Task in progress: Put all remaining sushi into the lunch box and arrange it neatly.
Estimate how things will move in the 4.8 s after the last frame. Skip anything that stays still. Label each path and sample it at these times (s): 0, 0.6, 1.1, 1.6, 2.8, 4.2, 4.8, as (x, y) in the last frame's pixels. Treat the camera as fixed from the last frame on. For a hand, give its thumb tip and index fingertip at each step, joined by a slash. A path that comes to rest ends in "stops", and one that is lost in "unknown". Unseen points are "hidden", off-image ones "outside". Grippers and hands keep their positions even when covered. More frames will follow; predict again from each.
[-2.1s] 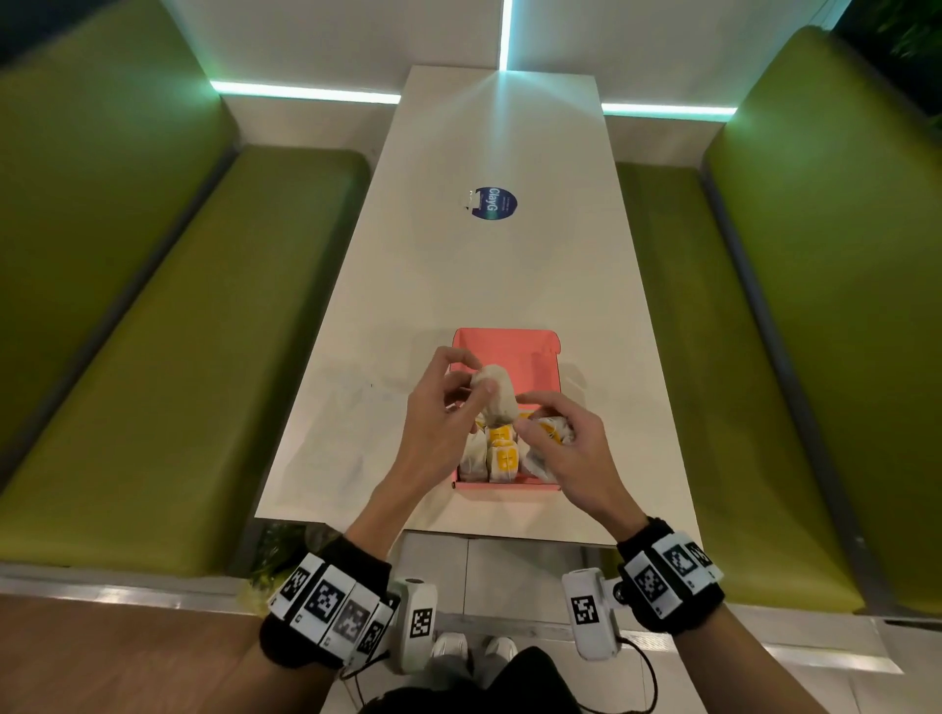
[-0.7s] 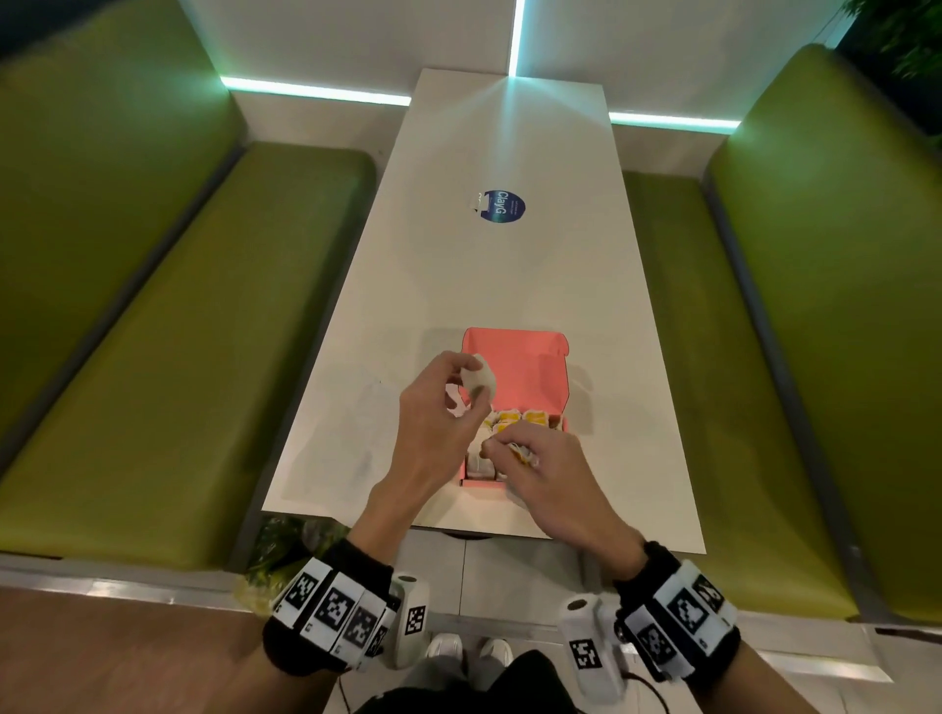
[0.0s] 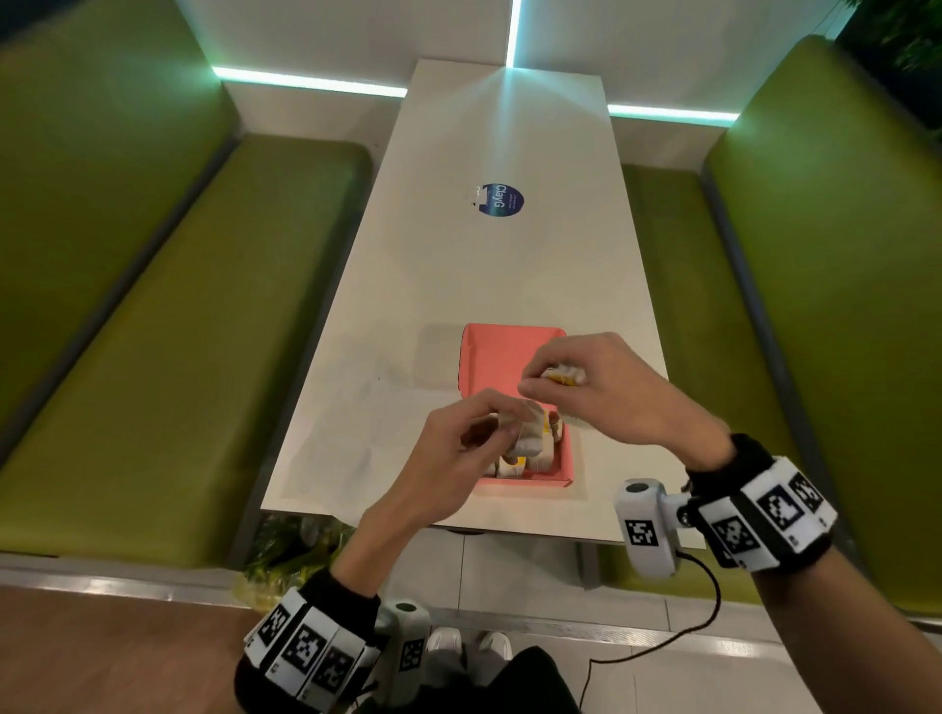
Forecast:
bunch of white sachets with yellow tags: (562, 377) (587, 420) (597, 409) (562, 436) hidden (571, 452) (569, 429)
white sachet (sushi piece): (527, 434) (540, 440) (546, 421) (540, 452) (538, 446) hidden (551, 458)
white sachet (sushi piece): hidden hidden hidden hidden hidden (563, 427) (523, 409)
left hand: (508, 423)/(523, 421) (526, 430)/(546, 428) (535, 421)/(518, 412) (520, 461)/(519, 449) (560, 509)/(543, 482) (553, 416)/(550, 418) (531, 380)/(539, 377)
right hand: (521, 381)/(521, 391) (547, 407)/(526, 385) (555, 407)/(555, 406) (542, 437)/(541, 441) (545, 445)/(537, 432) (565, 412)/(555, 419) (532, 416)/(532, 430)

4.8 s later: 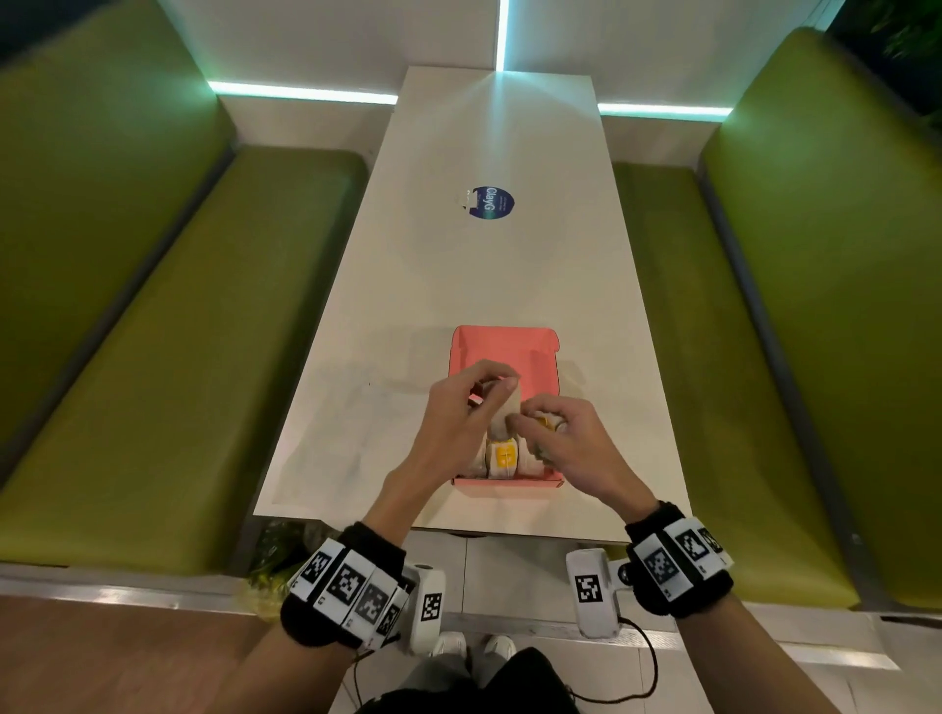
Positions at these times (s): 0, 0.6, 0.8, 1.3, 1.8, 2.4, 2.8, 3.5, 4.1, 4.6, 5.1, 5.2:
bunch of white sachets with yellow tags: (551, 428) (559, 436) (567, 402) (566, 398) (571, 411) (550, 442) hidden hidden (566, 435) stops
white sachet (sushi piece): (503, 409) (504, 395) (512, 410) (517, 415) (533, 425) (531, 448) (529, 443) (529, 449) hidden hidden hidden hidden
white sachet with yellow tag (sushi piece): hidden hidden hidden hidden hidden hidden hidden hidden (564, 417) (561, 423) (530, 404) (524, 402)
left hand: (510, 380)/(518, 377) (486, 390)/(495, 382) (497, 404)/(491, 397) (511, 419)/(515, 417) (519, 464)/(515, 452) (531, 504)/(533, 472) (546, 501)/(538, 474) (540, 510)/(537, 476) (540, 422)/(544, 407) (553, 418)/(551, 415) (522, 396)/(522, 392) (516, 392)/(514, 384)
right hand: (513, 416)/(513, 430) (522, 432)/(519, 436) (523, 395)/(526, 387) (525, 396)/(527, 402) (538, 413)/(539, 416) (528, 449)/(532, 455) (531, 438)/(535, 424) (534, 443)/(535, 439) (558, 398)/(544, 402) (577, 383)/(535, 399) (556, 402)/(543, 416) (559, 408)/(550, 418)

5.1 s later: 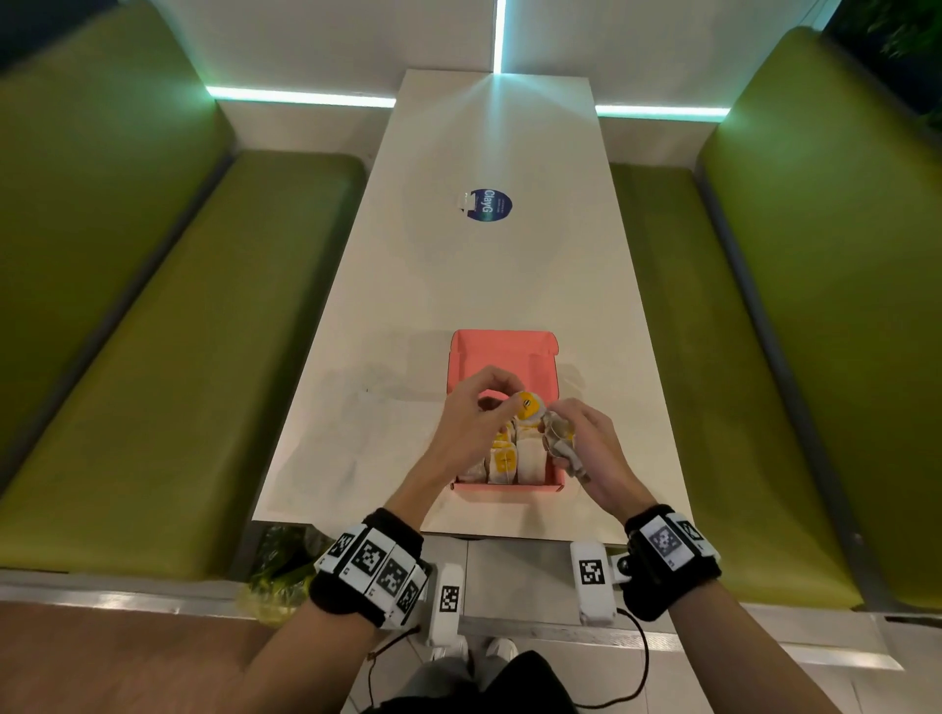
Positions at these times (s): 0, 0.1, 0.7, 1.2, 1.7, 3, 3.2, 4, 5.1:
bunch of white sachets with yellow tags: (562, 442) (567, 442) (540, 425) (533, 435) (524, 404) (510, 448) (509, 447) (528, 412) (577, 410)
white sachet with yellow tag (sushi piece): (528, 408) (522, 405) (503, 410) (492, 399) (474, 407) (471, 393) (466, 390) (488, 427) (552, 422)
left hand: (520, 400)/(520, 396) (514, 395)/(512, 387) (500, 388)/(495, 369) (480, 400)/(475, 395) (468, 399)/(458, 391) (465, 409)/(464, 404) (464, 401)/(462, 398) (493, 435)/(479, 411) (530, 462)/(531, 447)
right hand: (554, 405)/(542, 419) (557, 411)/(548, 421) (507, 412)/(504, 421) (502, 412)/(492, 419) (489, 398)/(484, 398) (483, 435)/(474, 435) (476, 444)/(467, 421) (487, 413)/(494, 421) (545, 415)/(554, 422)

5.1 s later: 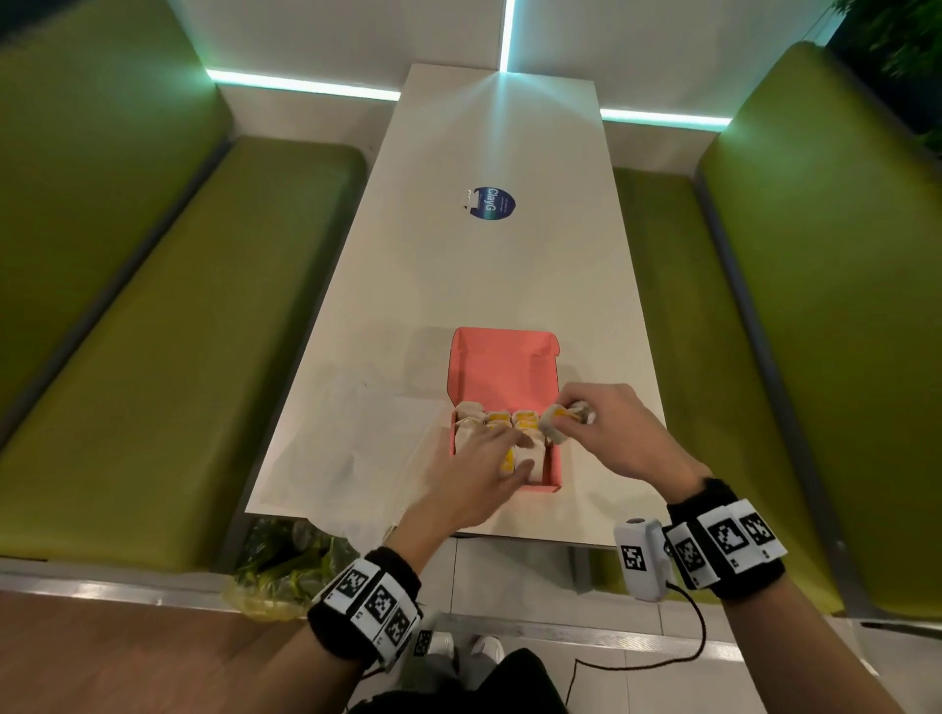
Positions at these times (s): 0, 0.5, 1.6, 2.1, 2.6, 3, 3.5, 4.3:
bunch of white sachets with yellow tags: (580, 412) (572, 426) hidden hidden (573, 416) (581, 417) (591, 420) (571, 433)
left hand: (530, 462)/(531, 447) (553, 490)/(538, 458) (498, 505)/(530, 478) (495, 506)/(532, 474) (523, 490)/(532, 468) (525, 482)/(528, 472) (522, 461)/(525, 443) (547, 467)/(540, 447)
right hand: (548, 416)/(556, 423) (548, 427)/(546, 426) (543, 428)/(551, 423) (541, 434)/(548, 422) (545, 415)/(561, 407) (543, 431)/(553, 424) (609, 395)/(584, 404) (555, 421)/(560, 433)

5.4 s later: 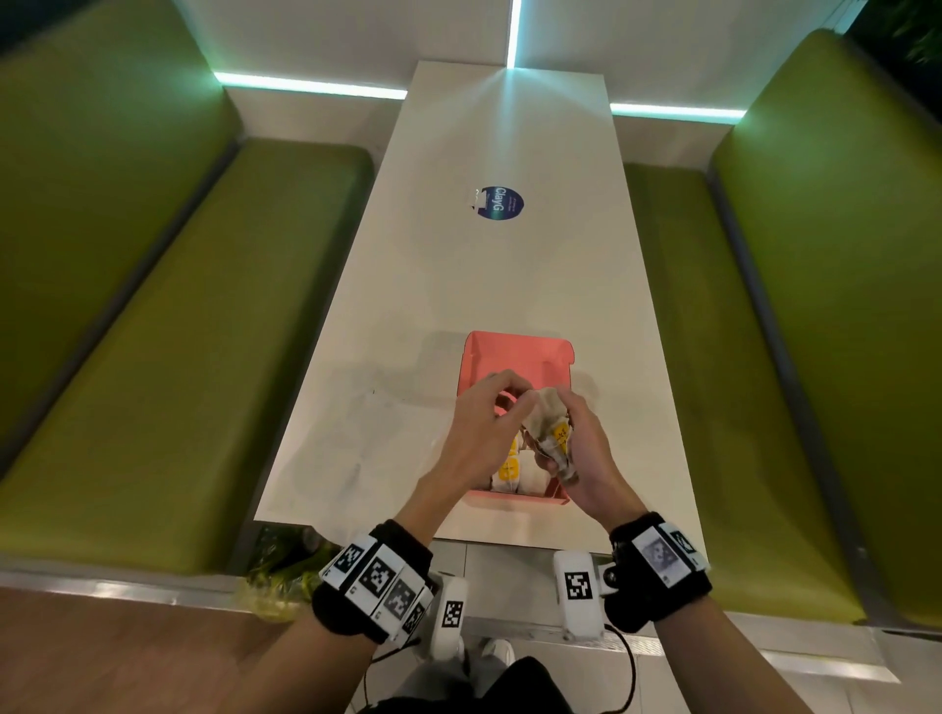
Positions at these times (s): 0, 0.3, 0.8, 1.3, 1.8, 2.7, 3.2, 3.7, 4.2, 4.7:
bunch of white sachets with yellow tags: (553, 439) (549, 438) (552, 429) (536, 430) (544, 420) (539, 440) (545, 430) (568, 427) (563, 428) (558, 428)
white sachet with yellow tag (sushi piece): (546, 406) (528, 394) (497, 383) (497, 391) (511, 387) (516, 391) (515, 400) (530, 400) (517, 412) (518, 431)
left hand: (531, 392)/(532, 401) (518, 385)/(516, 392) (488, 378)/(481, 383) (492, 375)/(492, 377) (494, 420)/(492, 399) (493, 428)/(499, 419) (493, 441)/(505, 424) (478, 409)/(471, 409) (516, 398)/(512, 414) (507, 407)/(513, 416)
right hand: (557, 384)/(532, 407) (538, 394)/(518, 408) (551, 415)/(543, 404) (510, 392)/(508, 399) (519, 390)/(521, 411) (522, 397)/(515, 407) (524, 398)/(521, 419) (536, 402)/(535, 418) (513, 432)/(516, 427) (519, 411)/(514, 404)

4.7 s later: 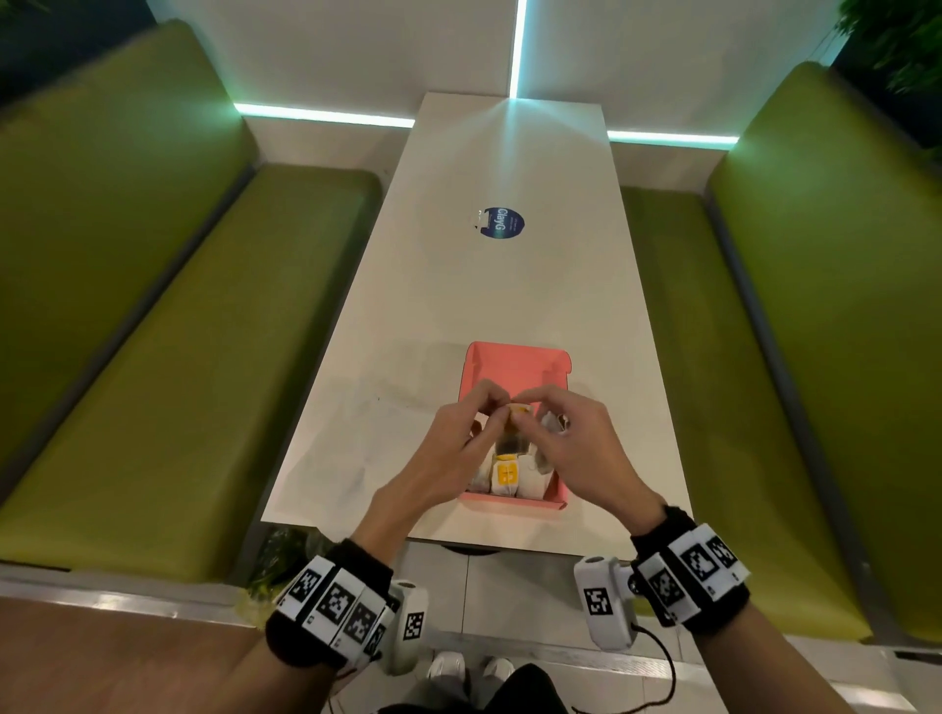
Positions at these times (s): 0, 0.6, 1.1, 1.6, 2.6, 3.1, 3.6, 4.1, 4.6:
bunch of white sachets with yellow tags: (552, 427) (562, 439) (505, 451) hidden hidden (550, 454) (570, 449) (552, 441) (565, 438)
white sachet with yellow tag (sushi piece): (514, 427) (525, 449) (481, 460) (500, 472) stops
white sachet (sushi piece): hidden hidden hidden hidden hidden (542, 438) (522, 437) (506, 427) (504, 423)
left hand: (504, 408)/(509, 416) (526, 464)/(519, 447) (454, 493)/(453, 476) (492, 510)/(502, 488) (507, 523)/(508, 499) (546, 444)/(539, 429) (503, 425)/(521, 427) (510, 418)/(509, 421) (497, 416)/(494, 412)
right hand: (516, 411)/(511, 403) (523, 439)/(533, 447) (476, 457)/(483, 463) (498, 467)/(507, 479) (510, 475)/(502, 478) (555, 422)/(530, 415) (545, 427)/(541, 428) (519, 428)/(514, 429) (538, 416)/(531, 419)

